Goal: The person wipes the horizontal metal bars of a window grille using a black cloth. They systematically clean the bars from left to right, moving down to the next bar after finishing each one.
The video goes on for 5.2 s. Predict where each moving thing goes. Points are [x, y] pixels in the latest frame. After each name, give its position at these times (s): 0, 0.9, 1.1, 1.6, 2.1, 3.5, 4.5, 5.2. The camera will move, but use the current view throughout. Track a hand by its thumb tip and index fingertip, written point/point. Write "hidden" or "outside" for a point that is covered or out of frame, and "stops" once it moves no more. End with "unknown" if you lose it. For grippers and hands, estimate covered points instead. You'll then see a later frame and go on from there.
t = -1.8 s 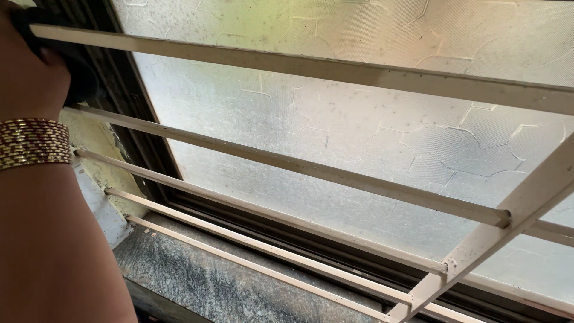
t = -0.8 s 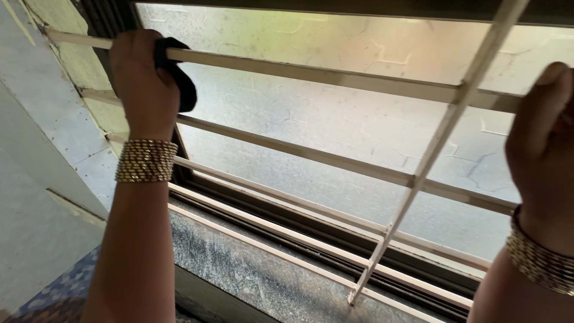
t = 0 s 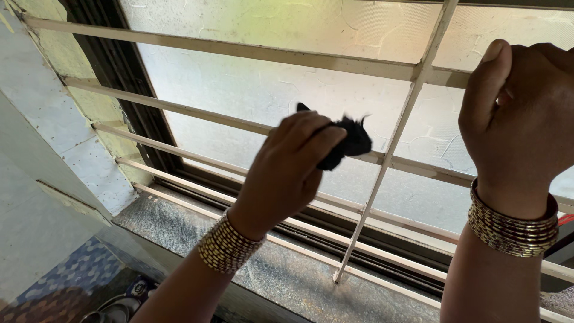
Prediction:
black cloth: [341, 139] [365, 177] [351, 168] [352, 166] [357, 162] [356, 159] [367, 177] [366, 181]
left hand: [331, 150]/[344, 127] [369, 171]/[369, 148] [354, 164]/[349, 144] [367, 170]/[352, 144] [365, 158]/[360, 146] [363, 172]/[355, 149] [379, 140]/[361, 132] [370, 179]/[368, 148]
right hand: [517, 66]/[488, 102] [510, 75]/[499, 115] [510, 81]/[500, 112] [514, 78]/[501, 110] [507, 83]/[495, 115] [519, 88]/[499, 120] [523, 78]/[504, 117] [521, 75]/[502, 115]

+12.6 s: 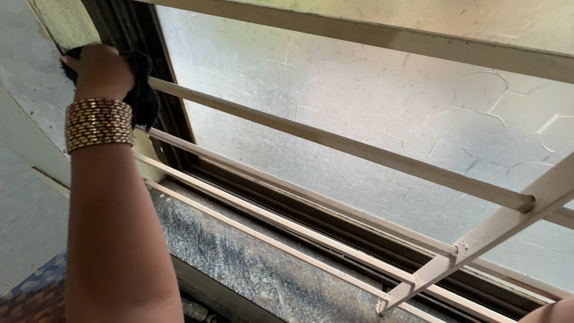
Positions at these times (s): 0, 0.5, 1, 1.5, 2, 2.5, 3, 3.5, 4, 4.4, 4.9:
black cloth: [130, 81] [125, 79] [203, 107] [322, 139] [395, 209] [372, 219] [370, 223] [321, 203] [334, 211] [269, 180] [242, 167]
left hand: [126, 59]/[115, 69] [134, 63]/[123, 74] [208, 84]/[212, 95] [339, 124]/[335, 120] [430, 246]/[452, 223] [428, 249]/[430, 232] [451, 263]/[443, 235] [365, 212]/[368, 202] [382, 235]/[382, 214] [311, 181]/[302, 174] [275, 157]/[268, 152]

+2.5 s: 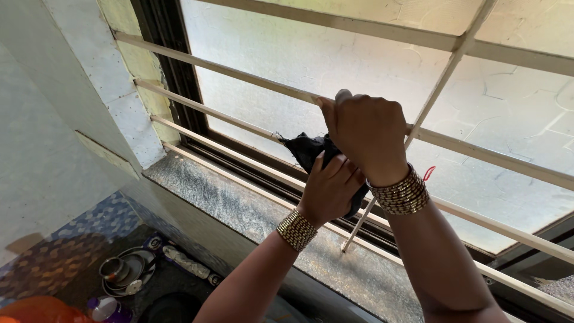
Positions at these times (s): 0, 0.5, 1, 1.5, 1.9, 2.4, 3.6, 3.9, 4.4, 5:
black cloth: [321, 160] [320, 163] [283, 146] [292, 152] [247, 134] [226, 124] [180, 104] [163, 95] [157, 95] [244, 135]
left hand: [360, 181]/[362, 168] [376, 190]/[371, 170] [314, 153]/[317, 145] [325, 168]/[327, 154] [279, 134]/[274, 132] [252, 115]/[248, 114] [199, 96]/[183, 85] [187, 87]/[166, 76] [178, 90]/[168, 94] [264, 126]/[256, 115]
right hand: [319, 100]/[351, 121] [319, 98]/[353, 122] [321, 97]/[353, 128] [328, 91]/[354, 130] [329, 91]/[353, 127] [333, 92]/[357, 129] [336, 98]/[357, 120] [338, 98]/[357, 121] [335, 90]/[353, 129] [333, 95]/[356, 136]

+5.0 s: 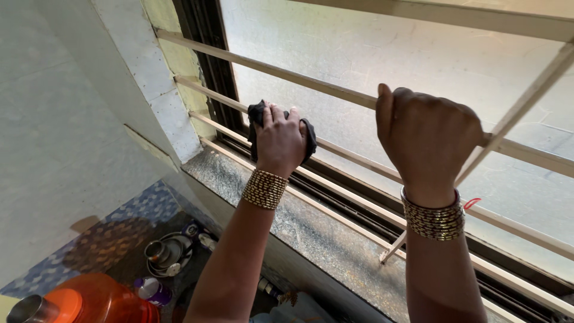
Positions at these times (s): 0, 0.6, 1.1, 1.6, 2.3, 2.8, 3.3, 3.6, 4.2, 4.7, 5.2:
black cloth: [278, 128] [254, 112] [208, 96] [189, 86] [233, 107] [291, 131] [343, 156] [364, 165] [388, 194] [375, 210] [352, 200]
left hand: [300, 119]/[291, 107] [272, 101]/[258, 107] [228, 84]/[215, 95] [206, 86]/[203, 90] [248, 96]/[244, 99] [311, 120]/[306, 123] [381, 150]/[371, 155] [428, 186]/[423, 169] [424, 216]/[423, 207] [412, 232]/[419, 215] [391, 210]/[387, 202]
right hand: [383, 87]/[410, 135] [385, 87]/[413, 132] [388, 91]/[411, 127] [391, 86]/[408, 123] [396, 77]/[415, 132] [396, 81]/[420, 126] [396, 82]/[419, 121] [396, 83]/[420, 122] [394, 85]/[420, 125] [394, 87]/[420, 126] [397, 88]/[421, 127]

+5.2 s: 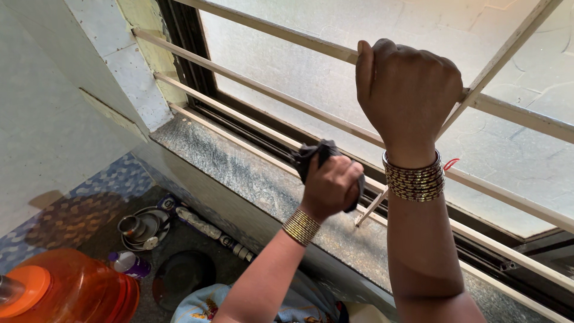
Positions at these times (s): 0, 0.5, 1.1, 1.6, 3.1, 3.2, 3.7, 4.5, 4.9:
black cloth: [325, 168] [304, 158] [304, 157] [275, 145] [261, 138] [262, 140] [231, 121] [238, 126] [214, 113]
left hand: [361, 177]/[358, 169] [336, 163]/[331, 160] [339, 164]/[331, 158] [300, 144]/[299, 140] [286, 138]/[284, 134] [286, 137]/[282, 137] [252, 114]/[239, 102] [257, 120]/[237, 102] [233, 109]/[214, 94]
right hand: [370, 43]/[392, 86] [372, 42]/[392, 89] [367, 43]/[389, 86] [369, 40]/[390, 92] [376, 52]/[391, 97] [374, 49]/[391, 96] [378, 49]/[392, 94] [379, 49]/[394, 97] [377, 55]/[392, 98]

